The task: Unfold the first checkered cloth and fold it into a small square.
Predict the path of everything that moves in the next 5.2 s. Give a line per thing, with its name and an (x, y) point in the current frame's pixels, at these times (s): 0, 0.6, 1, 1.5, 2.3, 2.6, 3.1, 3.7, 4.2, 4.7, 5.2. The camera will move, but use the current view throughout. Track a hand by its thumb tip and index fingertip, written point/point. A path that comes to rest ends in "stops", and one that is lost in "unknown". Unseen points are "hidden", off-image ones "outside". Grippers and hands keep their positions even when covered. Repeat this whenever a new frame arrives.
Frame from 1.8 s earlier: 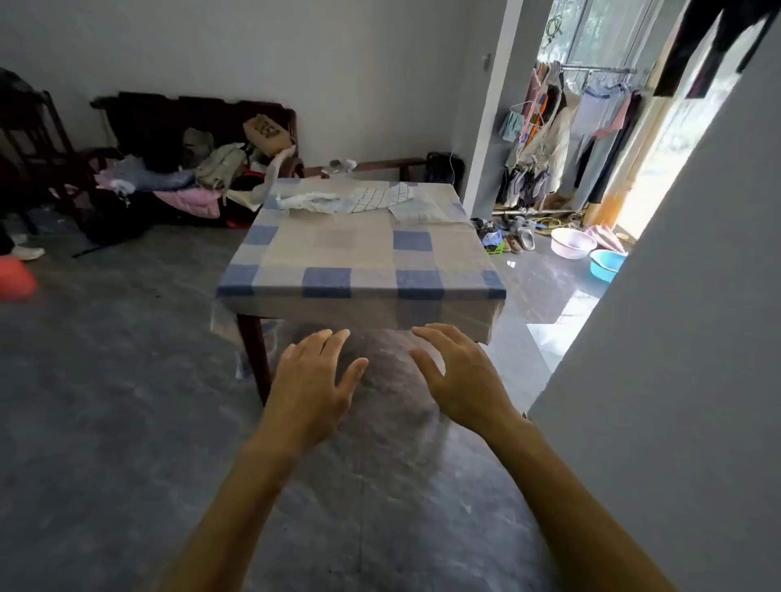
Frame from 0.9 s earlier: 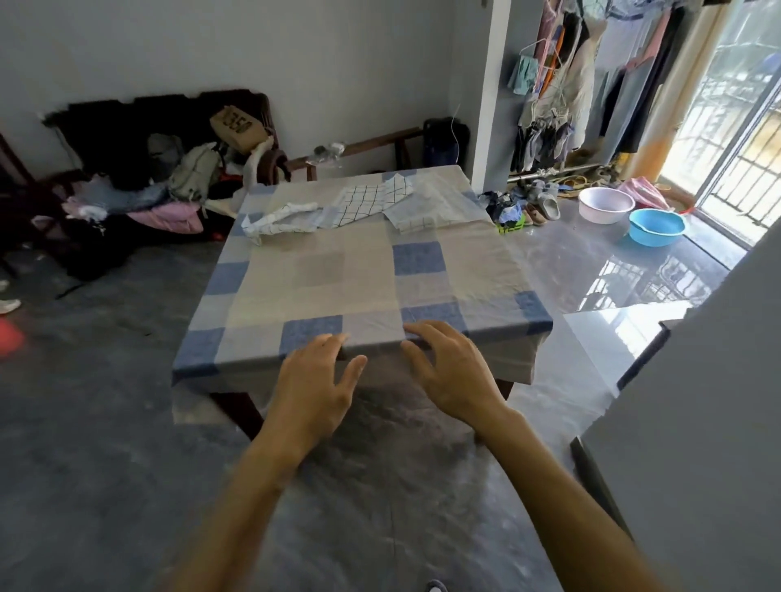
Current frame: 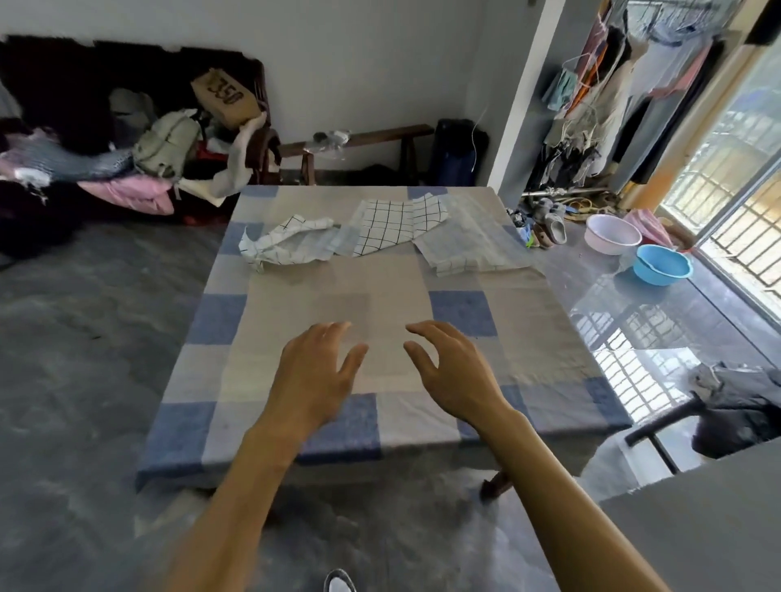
white checkered cloth: (290, 242) (290, 242) (290, 242) (290, 242) (295, 234) (317, 223) (365, 216) (382, 247) (345, 251) (340, 251) (358, 236)
left hand: (364, 339)/(347, 316) (343, 279)/(331, 268) (346, 255)/(336, 247) (298, 253)/(290, 242) (311, 242)/(314, 233) (323, 231)/(319, 221) (341, 220)/(338, 219) (430, 161)/(420, 160) (338, 154)/(327, 157) (286, 164)/(281, 163) (312, 149)/(308, 152)
right hand: (407, 342)/(407, 326) (379, 277)/(381, 271) (372, 246)/(370, 244) (320, 251)/(320, 249) (317, 240)/(318, 222) (330, 222)/(331, 215) (407, 174)/(408, 175) (423, 170)/(425, 164) (401, 190)/(408, 192) (423, 182)/(427, 183) (453, 182)/(454, 185)

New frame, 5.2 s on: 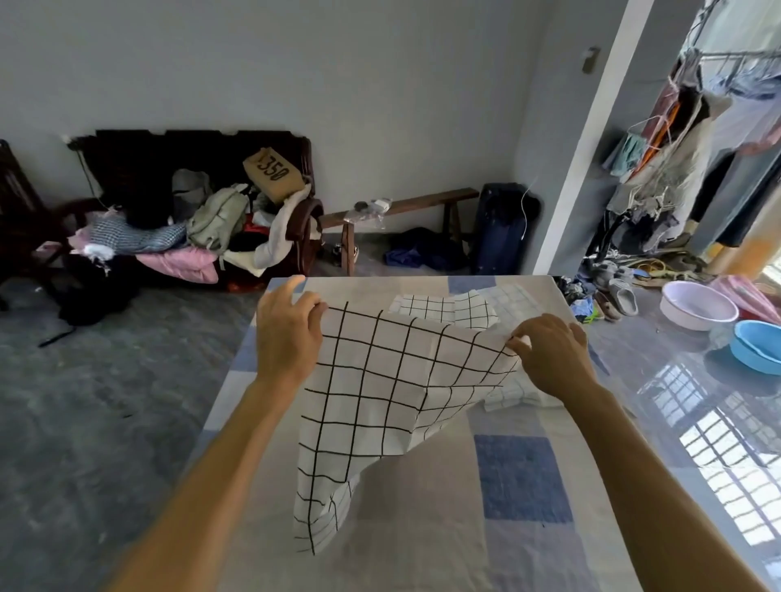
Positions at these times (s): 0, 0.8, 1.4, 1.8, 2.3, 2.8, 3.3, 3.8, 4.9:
white checkered cloth: (381, 385) (415, 321) (429, 407) (413, 458) (390, 487) (407, 450) (408, 438) (408, 438) (403, 449)
left hand: (318, 304)/(314, 306) (304, 249)/(299, 246) (309, 432)/(301, 427) (301, 521)/(294, 519) (278, 524)/(274, 519) (319, 422)/(312, 421) (334, 395)/(327, 394) (371, 415)/(368, 400) (386, 451)/(375, 430)
right hand: (508, 336)/(509, 337) (545, 273)/(548, 273) (550, 455)/(552, 455) (539, 518)/(548, 519) (510, 530)/(518, 530) (509, 431)/(515, 434) (484, 393)/(491, 397) (459, 406)/(467, 400) (417, 450)/(427, 428)

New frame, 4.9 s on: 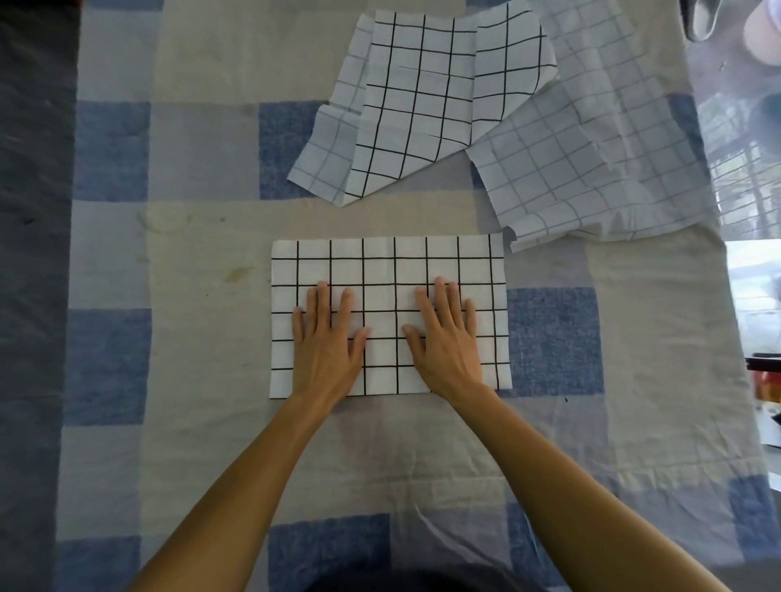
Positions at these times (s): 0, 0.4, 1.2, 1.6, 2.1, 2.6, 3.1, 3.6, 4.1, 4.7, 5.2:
left hand: (364, 326)/(344, 291) (360, 326)/(337, 290) (373, 319)/(348, 279) (334, 275)/(307, 245) (380, 313)/(362, 274) (364, 370)/(338, 329) (334, 370)/(293, 334) (348, 375)/(328, 333) (346, 385)/(315, 344) (354, 413)/(326, 370) (376, 417)/(370, 382)
right hand: (408, 324)/(423, 286) (398, 318)/(407, 279) (418, 303)/(431, 264) (375, 288)/(383, 248) (376, 290)/(385, 249) (385, 373)/(389, 333) (448, 373)/(461, 329) (434, 376)/(443, 332) (433, 393)/(440, 350) (380, 431)/(382, 383) (425, 429)/(433, 386)

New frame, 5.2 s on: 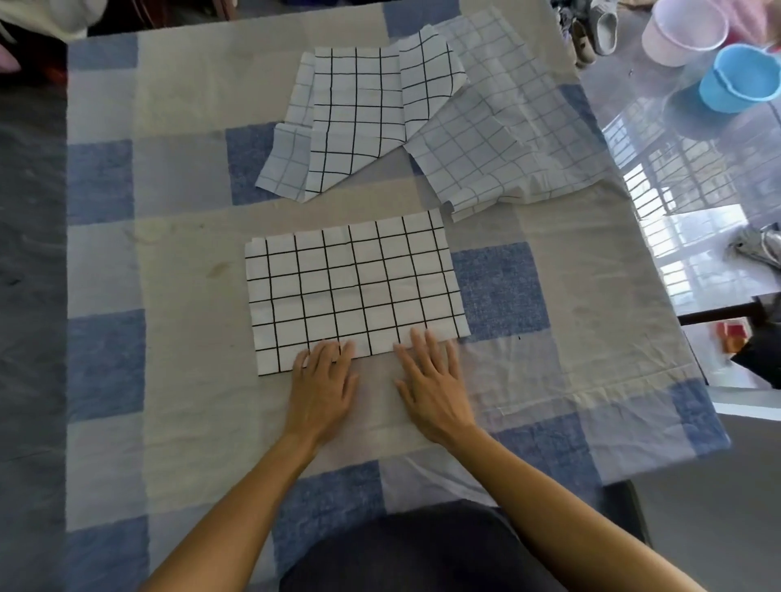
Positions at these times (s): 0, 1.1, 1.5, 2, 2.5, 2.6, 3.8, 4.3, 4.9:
white checkered cloth: (355, 290) (364, 302) (360, 302) (417, 345) (438, 371) (436, 367) (431, 323) (406, 330) (406, 309)
left hand: (354, 371)/(345, 345) (383, 360)/(383, 349) (373, 362)/(376, 358) (397, 340)/(395, 299) (441, 337)/(442, 321) (428, 333)/(432, 322) (387, 310)/(384, 301) (391, 304)/(391, 296) (356, 298)/(350, 286)
right hand: (398, 376)/(401, 340) (392, 341)/(377, 352) (378, 340)/(363, 351) (452, 317)/(446, 334) (475, 303)/(462, 337) (456, 313)/(451, 323) (484, 277)/(490, 275) (414, 306)/(406, 288) (450, 293)/(439, 290)

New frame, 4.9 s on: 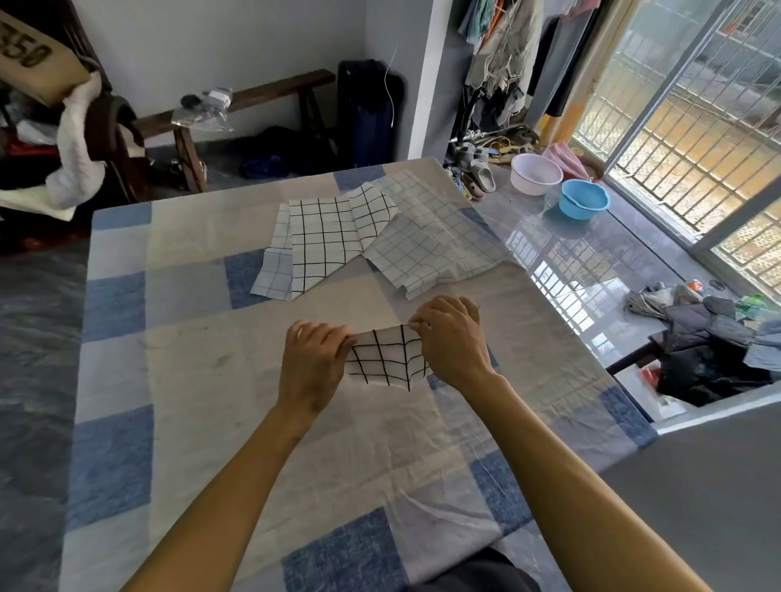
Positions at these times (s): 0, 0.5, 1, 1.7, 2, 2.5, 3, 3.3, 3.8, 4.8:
white checkered cloth: (387, 355) (393, 361) (390, 348) (387, 355) (387, 336) (390, 317) (409, 318) (404, 328) (384, 324) (402, 340)
left hand: (354, 337)/(346, 334) (380, 328)/(375, 325) (347, 327)/(338, 328) (390, 312)/(383, 316) (343, 303)/(342, 306) (338, 283)/(337, 283) (377, 292)/(364, 260) (399, 289)/(397, 290) (357, 256)/(346, 256) (395, 311)/(393, 303)
right hand: (417, 324)/(409, 324) (403, 324)/(398, 324) (427, 316)/(422, 317) (388, 322)/(384, 320) (417, 297)/(412, 296) (437, 282)/(429, 287) (425, 290)/(420, 294) (409, 293)/(404, 294) (409, 316)/(411, 326) (404, 303)/(407, 301)

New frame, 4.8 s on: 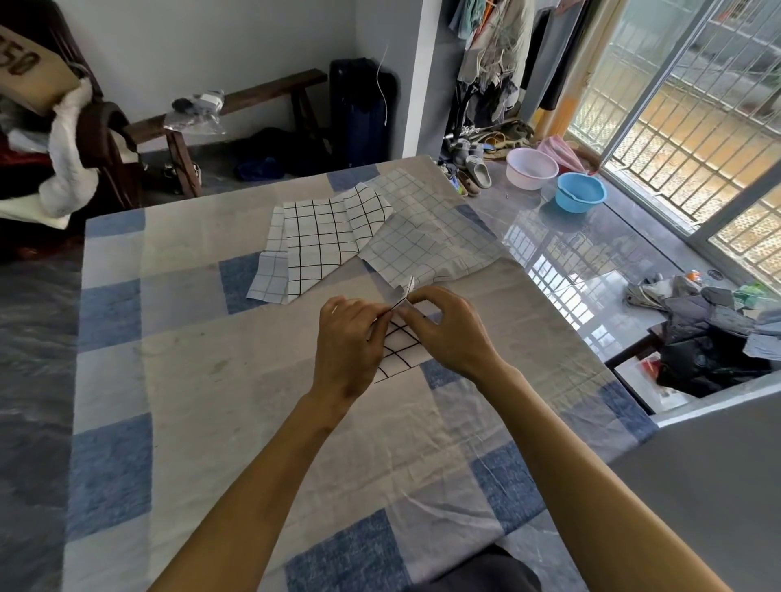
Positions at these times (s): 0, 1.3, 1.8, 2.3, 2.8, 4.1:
white checkered cloth: (398, 342) (394, 324) (392, 300) (395, 312) (393, 321) (389, 327)
left hand: (390, 314)/(388, 306) (376, 299)/(372, 296) (339, 287)/(321, 265) (370, 287)/(372, 284) (368, 289)/(365, 293) (371, 297)/(369, 291)
right hand: (399, 305)/(402, 303) (413, 313)/(417, 282) (420, 284)/(413, 285) (421, 295)/(410, 299) (414, 295)/(411, 306) (397, 304)/(402, 299)

